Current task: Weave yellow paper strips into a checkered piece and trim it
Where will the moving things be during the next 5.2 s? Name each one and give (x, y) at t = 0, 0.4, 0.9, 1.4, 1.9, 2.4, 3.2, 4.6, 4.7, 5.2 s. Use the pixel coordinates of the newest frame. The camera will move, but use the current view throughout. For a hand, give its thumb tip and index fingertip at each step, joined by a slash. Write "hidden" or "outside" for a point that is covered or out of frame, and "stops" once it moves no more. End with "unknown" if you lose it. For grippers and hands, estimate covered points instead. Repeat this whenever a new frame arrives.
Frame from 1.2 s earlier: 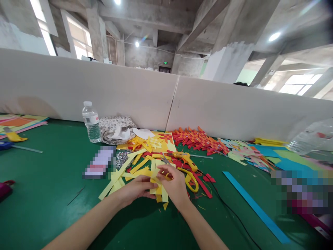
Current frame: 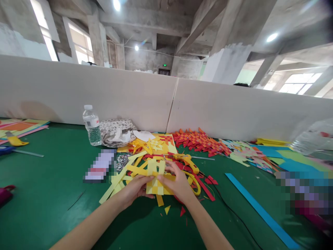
yellow woven paper piece: (159, 182) (160, 184) (157, 180) (160, 185) (162, 186) (162, 186) (161, 173) (154, 178) stops
left hand: (154, 177)/(158, 178) (154, 179)/(156, 180) (150, 167)/(153, 169) (153, 172)/(156, 176) (152, 174)/(155, 176) (151, 173)/(152, 175) (141, 162)/(147, 170) (154, 181)/(149, 175) (154, 181)/(150, 174) (151, 174)/(151, 170)
right hand: (161, 177)/(164, 162) (161, 176)/(161, 168) (160, 174)/(161, 170) (159, 177)/(160, 177) (162, 173)/(162, 175) (160, 175)/(161, 176) (166, 167)/(166, 167) (158, 176)/(158, 174) (159, 176)/(158, 174) (160, 172)/(159, 171)

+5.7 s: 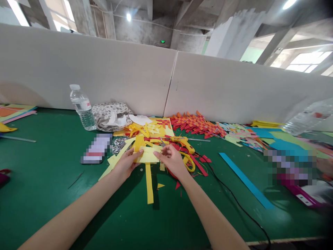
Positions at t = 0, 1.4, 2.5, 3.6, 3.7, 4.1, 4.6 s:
yellow woven paper piece: (147, 154) (146, 150) (147, 152) (147, 155) (147, 155) (146, 153) (142, 150)
left hand: (145, 151)/(143, 148) (143, 152)/(142, 145) (147, 156)/(144, 148) (146, 162)/(146, 154) (146, 161)/(147, 153) (150, 164)/(147, 154) (141, 152)/(139, 143)
right hand: (156, 153)/(163, 152) (149, 160)/(148, 162) (162, 149)/(161, 149) (154, 156)/(152, 152) (154, 156)/(151, 150) (153, 157)/(150, 148) (155, 166)/(147, 159)

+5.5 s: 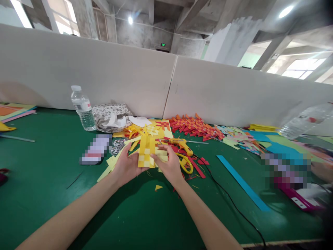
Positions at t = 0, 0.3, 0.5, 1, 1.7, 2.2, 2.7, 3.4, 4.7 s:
yellow woven paper piece: (149, 154) (148, 153) (147, 154) (146, 152) (149, 156) (151, 159) (153, 163) stops
left hand: (136, 143)/(150, 147) (149, 160)/(148, 153) (150, 159)/(148, 153) (151, 159)/(148, 152) (151, 163)/(149, 153) (153, 168)/(151, 157) (150, 156)/(151, 160) (152, 161)/(152, 165) (150, 155)/(150, 156)
right hand: (154, 156)/(159, 147) (153, 156)/(158, 147) (159, 151)/(157, 148) (153, 156)/(156, 149) (155, 155)/(155, 155) (153, 156)/(154, 152) (153, 157)/(157, 160) (156, 154)/(161, 160) (154, 156)/(162, 163)

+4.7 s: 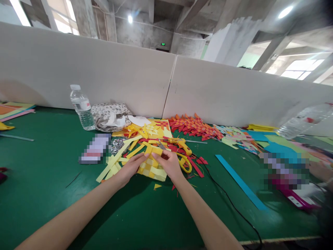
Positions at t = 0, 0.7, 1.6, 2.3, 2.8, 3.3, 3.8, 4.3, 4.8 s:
yellow woven paper piece: (152, 164) (153, 162) (151, 164) (146, 160) (148, 160) (141, 151) (149, 154) (147, 164) (145, 170)
left hand: (149, 154)/(149, 156) (150, 155)/(151, 158) (154, 164)/(151, 162) (148, 154)/(148, 152) (148, 155)/(147, 155) (140, 148)/(137, 144) (145, 151)/(144, 147) (151, 162)/(151, 156) (148, 157)/(144, 159)
right hand: (153, 155)/(161, 162) (156, 153)/(155, 155) (154, 155)/(156, 158) (153, 156)/(155, 149) (157, 151)/(162, 143) (155, 151)/(159, 147) (158, 153)/(162, 140) (155, 155)/(160, 143) (155, 158)/(153, 156)

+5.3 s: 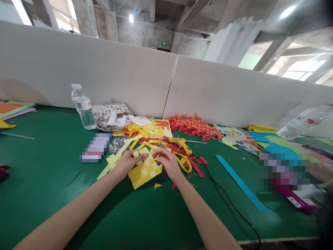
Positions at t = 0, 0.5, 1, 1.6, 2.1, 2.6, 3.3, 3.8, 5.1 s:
yellow woven paper piece: (145, 169) (146, 166) (147, 166) (146, 168) (147, 166) (148, 164) (148, 164) (153, 160) (148, 155)
left hand: (148, 156)/(146, 157) (149, 156)/(145, 157) (150, 158)/(146, 156) (149, 157)/(146, 157) (148, 156)/(145, 155) (149, 156)/(147, 152) (149, 156)/(145, 150) (151, 160)/(148, 152) (145, 159)/(146, 149)
right hand: (158, 158)/(154, 157) (154, 156)/(157, 151) (152, 157)/(157, 148) (151, 160)/(155, 149) (153, 156)/(156, 149) (152, 157)/(157, 149) (151, 159)/(156, 148) (155, 154)/(161, 145) (154, 157)/(156, 151)

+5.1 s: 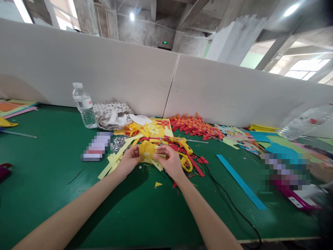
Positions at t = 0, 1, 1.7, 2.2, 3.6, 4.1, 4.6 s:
yellow woven paper piece: (149, 154) (149, 154) (150, 154) (146, 159) (152, 158) (152, 160) (153, 163)
right hand: (155, 156)/(157, 150) (155, 156)/(155, 150) (155, 155)/(155, 151) (151, 160)/(151, 151) (155, 156)/(160, 149) (150, 161)/(157, 144) (150, 159)/(151, 158)

